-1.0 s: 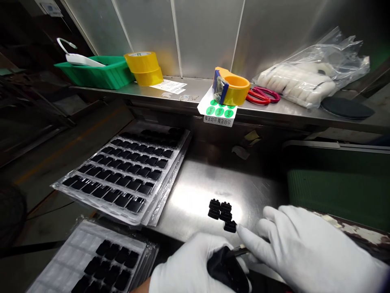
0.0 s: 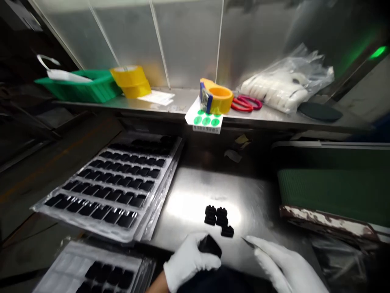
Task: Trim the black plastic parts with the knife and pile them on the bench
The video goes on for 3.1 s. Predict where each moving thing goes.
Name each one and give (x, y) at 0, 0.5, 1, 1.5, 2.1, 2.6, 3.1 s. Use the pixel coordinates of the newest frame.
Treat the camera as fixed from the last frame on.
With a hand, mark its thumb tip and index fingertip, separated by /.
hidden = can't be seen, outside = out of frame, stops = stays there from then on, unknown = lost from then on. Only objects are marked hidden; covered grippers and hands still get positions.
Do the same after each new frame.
metal trimming knife: (252, 246) (238, 265) (229, 268) (228, 265) (232, 276) (234, 283) (238, 266)
black plastic part: (222, 268) (223, 258) (220, 263) (219, 262) (222, 271) (226, 278) (230, 262)
right hand: (259, 252)/(248, 241) (245, 273)/(238, 240) (242, 278)/(232, 253) (232, 267)/(228, 256) (238, 283)/(237, 257) (256, 285)/(243, 273) (246, 267)/(243, 274)

